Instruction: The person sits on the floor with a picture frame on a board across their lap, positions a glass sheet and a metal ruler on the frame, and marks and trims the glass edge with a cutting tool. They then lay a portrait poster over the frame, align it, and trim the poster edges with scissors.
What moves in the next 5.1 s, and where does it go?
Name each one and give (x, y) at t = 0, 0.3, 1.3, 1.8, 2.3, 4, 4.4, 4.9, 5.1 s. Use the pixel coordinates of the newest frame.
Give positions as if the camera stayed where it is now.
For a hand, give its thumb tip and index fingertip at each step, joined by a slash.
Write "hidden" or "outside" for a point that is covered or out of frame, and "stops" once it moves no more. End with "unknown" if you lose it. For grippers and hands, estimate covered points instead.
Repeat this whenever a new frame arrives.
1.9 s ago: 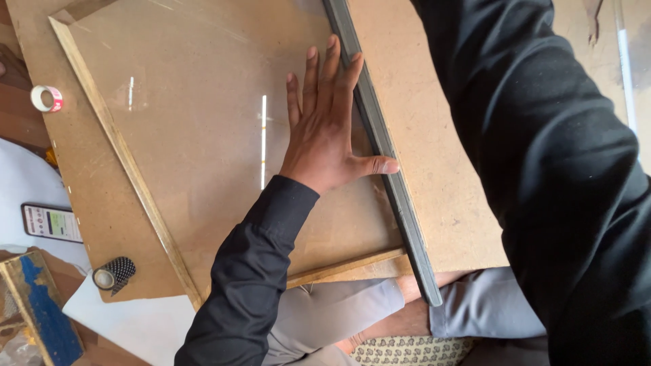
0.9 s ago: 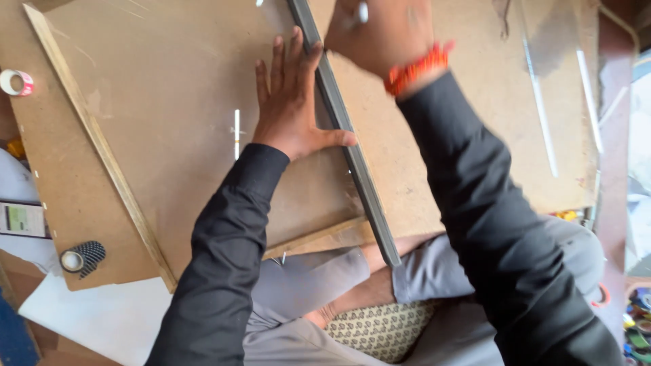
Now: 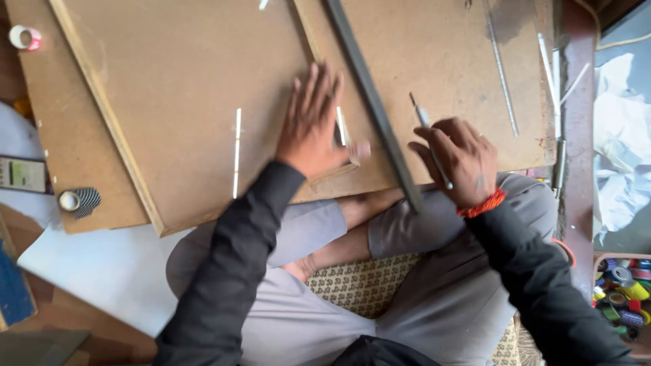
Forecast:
clear glass sheet: (201, 66) (210, 78) (163, 93) (132, 78) (123, 73) outside outside outside outside
pen-shaped glass cutter: (430, 140) (423, 120) stops
left hand: (365, 145)/(332, 68) (345, 172)/(333, 136) (338, 150)/(325, 132) (365, 170)/(313, 122) (324, 129)/(314, 119) outside outside outside unknown
right hand: (423, 146)/(418, 130) (402, 153)/(391, 141) (356, 133)/(355, 122) (339, 135)/(346, 110) (538, 34)/(550, 29) outside outside outside outside

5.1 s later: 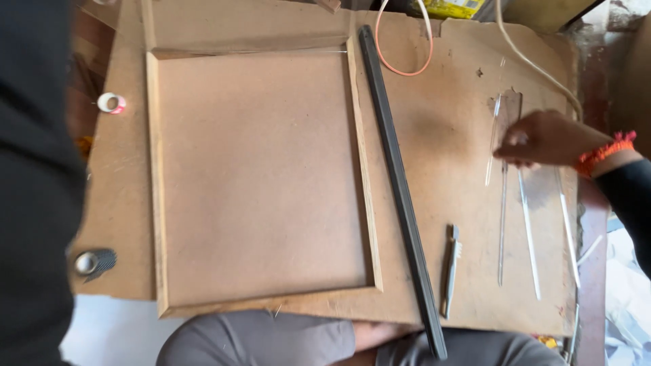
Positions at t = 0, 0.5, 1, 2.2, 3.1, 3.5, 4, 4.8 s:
wooden picture frame: (262, 173) (262, 173) (262, 173) (264, 155) (236, 221) (319, 203) (367, 208) (374, 206)
clear glass sheet: (235, 60) (236, 220) (259, 180) (264, 158) (236, 224) (319, 203) (367, 208) (374, 206)
long dark ruler: (401, 188) (401, 188) (401, 188) (401, 188) (419, 170) (615, 279) (569, 359) hidden
pen-shaped glass cutter: (451, 270) (451, 270) (451, 270) (451, 270) (469, 252) (530, 316) outside (538, 273)
long thin glass strip: (503, 208) (503, 208) (508, 229) (561, 260) hidden hidden hidden hidden
short thin glass strip: (492, 142) (523, 211) (523, 211) hidden hidden hidden hidden hidden
right hand: (492, 151)/(505, 154) (480, 274)/(487, 253) (504, 214)/(508, 196) (453, 239)/(461, 218) (463, 286)/(476, 261) outside outside (483, 315)/(483, 291)

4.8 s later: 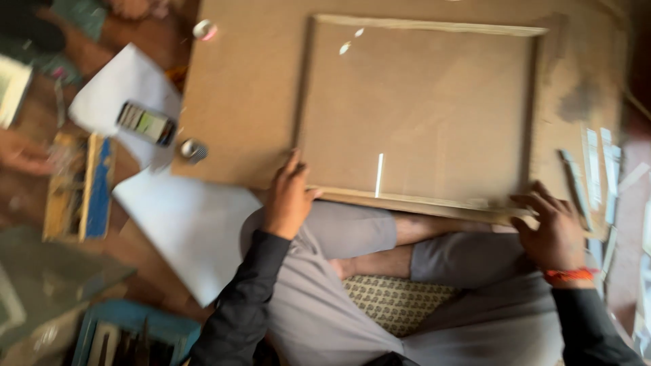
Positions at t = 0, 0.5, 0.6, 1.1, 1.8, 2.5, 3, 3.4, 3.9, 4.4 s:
left hand: (318, 192)/(306, 166) (323, 184)/(312, 158) (318, 191)/(314, 154) (309, 194)/(311, 160) (476, 241)/(513, 203) (506, 143)/(532, 101) (535, 104)/(531, 63) (369, 47)/(344, 19) (390, 141)/(367, 107) (426, 176)/(404, 143)

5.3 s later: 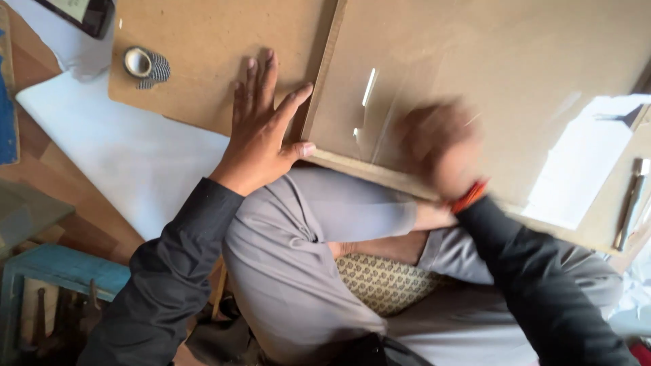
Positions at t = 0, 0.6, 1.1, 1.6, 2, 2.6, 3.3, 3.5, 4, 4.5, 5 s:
left hand: (310, 149)/(308, 88) (314, 144)/(302, 87) (310, 135)/(298, 86) (318, 149)/(329, 132) (319, 152)/(319, 143) (317, 149)/(313, 146) (320, 151)/(317, 145) (347, 158)/(338, 110) (537, 238)/(543, 162) (415, 80)/(396, 19) (358, 87)/(352, 23)
right hand: (419, 140)/(422, 111) outside unknown

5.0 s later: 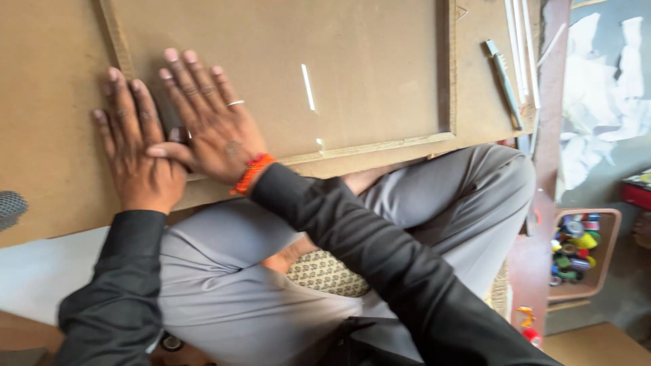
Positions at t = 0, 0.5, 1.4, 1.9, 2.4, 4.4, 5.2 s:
clear glass sheet: (290, 61) (290, 61) (290, 61) (290, 61) (290, 61) outside (287, 65)
left hand: (182, 127)/(137, 79) (306, 159)/(302, 98) outside (383, 96)/(372, 44) (455, 151)/(436, 101) outside (136, 56)/(103, 25)
right hand: (168, 149)/(184, 77) (444, 126)/(496, 38) (420, 127)/(429, 43) (426, 136)/(437, 37) (430, 93)/(438, 32) outside (422, 24)/(438, 15)

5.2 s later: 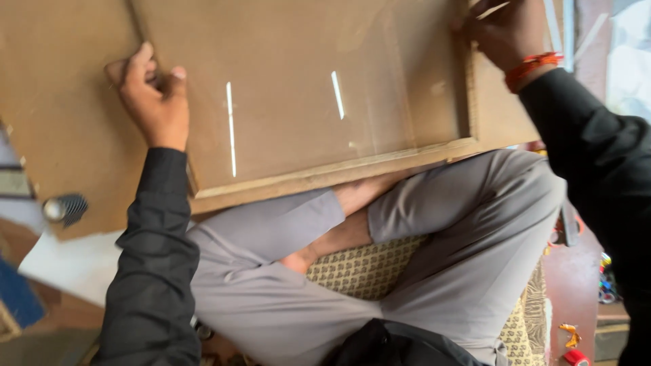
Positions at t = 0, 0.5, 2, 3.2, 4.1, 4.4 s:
clear glass sheet: (310, 71) (311, 57) stops
left hand: (175, 71)/(148, 45) (216, 126)/(179, 92) (437, 37)/outside (354, 85)/(312, 37) (216, 168)/(163, 131) (230, 189)/(208, 149)
right hand: (450, 20)/(467, 9) (252, 149)/(252, 94) (463, 147)/(490, 44) (463, 135)/(467, 33) (395, 118)/(417, 39) (198, 152)/(205, 83)

